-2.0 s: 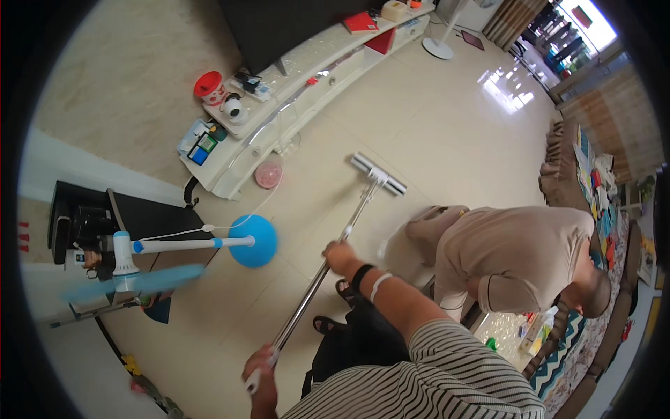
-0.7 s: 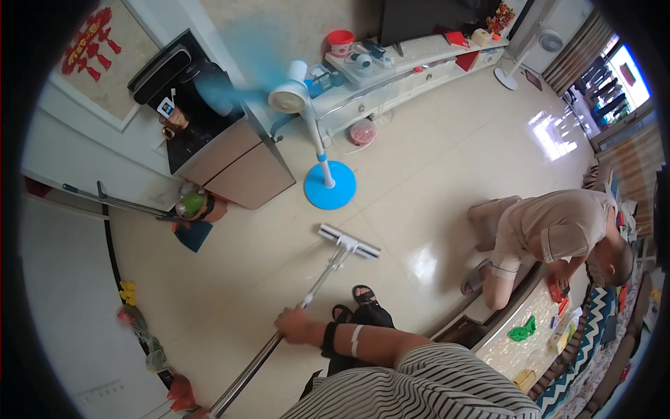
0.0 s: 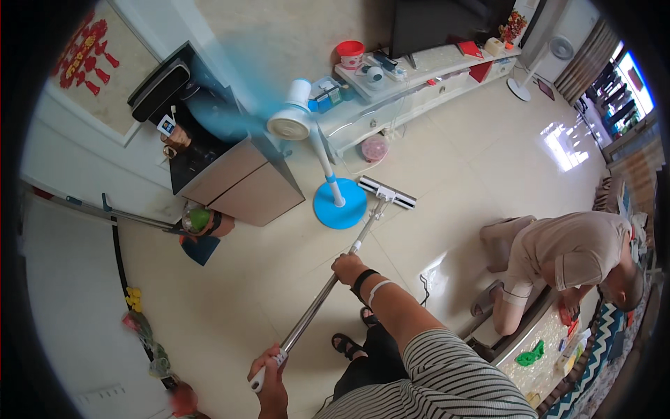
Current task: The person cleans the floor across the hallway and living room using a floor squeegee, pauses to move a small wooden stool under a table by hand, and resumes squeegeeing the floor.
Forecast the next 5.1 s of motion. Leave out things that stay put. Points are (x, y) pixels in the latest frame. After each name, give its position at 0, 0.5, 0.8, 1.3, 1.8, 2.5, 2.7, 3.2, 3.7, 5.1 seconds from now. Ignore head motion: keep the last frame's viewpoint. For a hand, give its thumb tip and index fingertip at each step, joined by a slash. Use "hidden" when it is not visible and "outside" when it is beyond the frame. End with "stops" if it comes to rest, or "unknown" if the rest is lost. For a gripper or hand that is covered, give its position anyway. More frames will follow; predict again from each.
silver long-handled squeegee mop: (355, 248) (312, 314) (235, 344) (210, 329) (207, 305) (194, 309) (191, 308) (209, 297) (217, 292) (236, 293)
left hand: (268, 358)/(273, 355) (206, 393)/(209, 395) (159, 415)/(162, 415) (131, 389)/(134, 389) (126, 360)/(130, 360) (123, 355)/(126, 352) (123, 353)/(126, 350) (124, 337)/(128, 330) (137, 334)/(142, 330) (155, 342)/(156, 344)
right hand: (342, 272)/(342, 269) (302, 323)/(302, 320) (234, 356)/(234, 352) (213, 344)/(213, 340) (208, 325)/(211, 324) (201, 326)/(202, 322) (200, 317)/(203, 310) (206, 304)/(206, 307) (211, 297)/(214, 302) (231, 294)/(229, 300)

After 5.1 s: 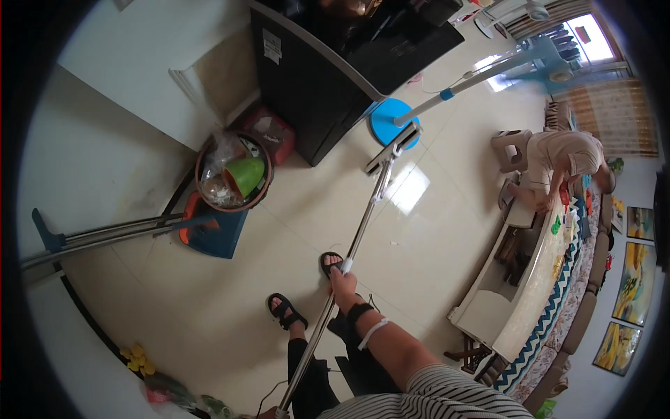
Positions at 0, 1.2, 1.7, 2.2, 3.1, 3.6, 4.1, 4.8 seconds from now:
silver long-handled squeegee mop: (348, 264) (327, 273) (338, 284) (337, 300) (279, 344) (453, 261) (353, 300) (477, 237)
left hand: outside outside outside outside outside (416, 303)/(404, 303) (229, 391)/(223, 385) (421, 273)/(415, 270)
right hand: (321, 274)/(322, 283) (314, 275)/(313, 284) (319, 285)/(322, 287) (320, 301)/(322, 308) (258, 355)/(257, 361) (432, 257)/(426, 263) (305, 345)/(297, 358) (390, 299)/(384, 300)

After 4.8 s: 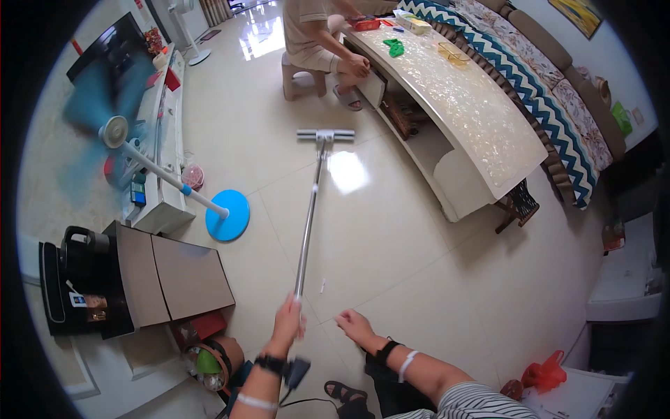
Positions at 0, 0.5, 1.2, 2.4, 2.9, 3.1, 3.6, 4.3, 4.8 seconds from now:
silver long-handled squeegee mop: (313, 199) (333, 308) (379, 234) (338, 220) (322, 359) (313, 305) (306, 217) (308, 376) (287, 227)
left hand: (297, 299)/(301, 295) outside (328, 346)/(326, 336) (305, 328)/(309, 331) outside outside (285, 310)/(289, 313) outside (295, 322)/(298, 324)
right hand: (336, 315)/(341, 316) (335, 361)/(337, 367) (352, 283)/(357, 280) (375, 340)/(378, 331) (414, 377)/(418, 370) (429, 371)/(431, 365) (457, 350)/(457, 345) (421, 391)/(424, 383) (447, 356)/(448, 349)

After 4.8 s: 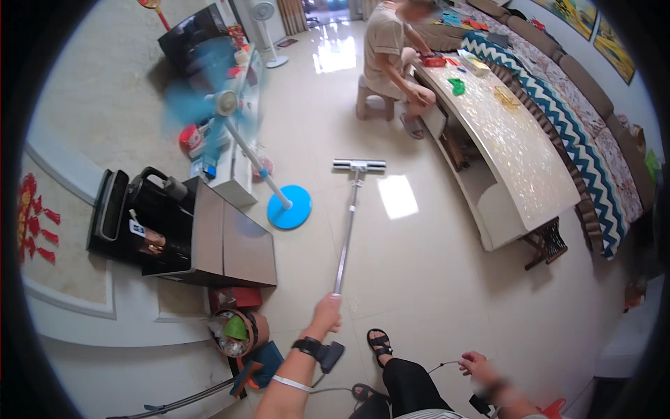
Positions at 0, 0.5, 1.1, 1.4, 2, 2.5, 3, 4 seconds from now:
silver long-handled squeegee mop: (351, 215) (351, 360) (379, 366) (474, 332) (540, 328) (578, 341) (579, 352) (596, 345)
left hand: (338, 296)/(340, 300) outside (329, 391)/(323, 379) (377, 397)/(376, 384) (470, 380)/(470, 365) (551, 407)/(545, 405) (550, 365)/(541, 369) (585, 369)/(581, 372)
right hand: (461, 359)/(462, 355) (414, 380)/(414, 376) (352, 397)/(353, 394) (442, 345)/(443, 341) (472, 372)/(472, 367) (550, 387)/(541, 386) outside unknown

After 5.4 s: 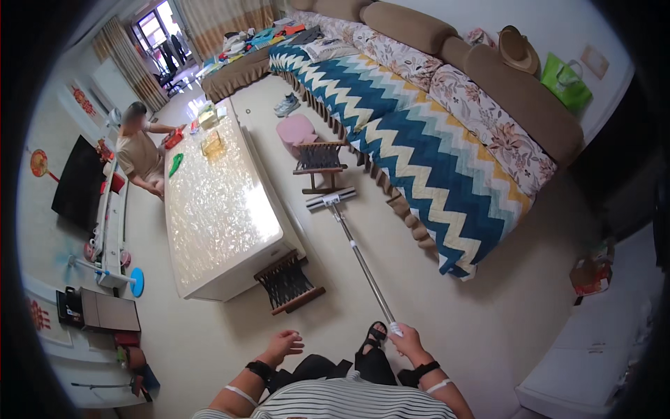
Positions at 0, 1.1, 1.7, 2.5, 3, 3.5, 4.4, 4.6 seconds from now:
silver long-handled squeegee mop: (355, 247) (369, 239) (422, 205) (458, 201) (458, 193) stops
left hand: (294, 333)/(297, 333) (292, 311)/(294, 313) (274, 306)/(276, 307) (293, 296)/(295, 297) (268, 258)/(269, 260) (260, 247)/(261, 249) (311, 182)/(311, 193) (309, 184)/(315, 192)
right hand: (392, 337)/(395, 332) (446, 310)/(449, 309) (515, 175)/(512, 180) (512, 159)/(519, 163) (354, 15)/(331, 23) (305, 3)/(289, 3) (335, 143)/(337, 135) (333, 150)/(337, 144)

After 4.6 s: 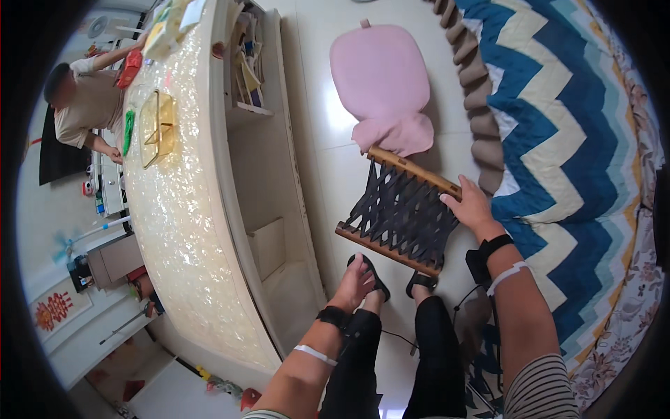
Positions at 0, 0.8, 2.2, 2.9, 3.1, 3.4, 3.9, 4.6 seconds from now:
silver long-handled squeegee mop: (501, 418) (501, 418) (501, 418) (501, 418) (501, 418) (501, 418) (501, 418) (498, 398)
wooden folding stool with black woven seat: (400, 213) (426, 215) (287, 166) (278, 171) stops
pink plush animal footstool: (382, 86) (382, 86) (382, 86) (382, 85) (378, 27) outside stops
left hand: (358, 256)/(365, 260) (264, 220)/(247, 199) unknown
right hand: (443, 200)/(459, 178) (441, 272)/(470, 242) (286, 196)/(296, 179) (397, 160)/(397, 160) (379, 95)/(386, 93) (378, 128)/(389, 118) (465, 385)/(469, 379) (525, 416)/(524, 411)

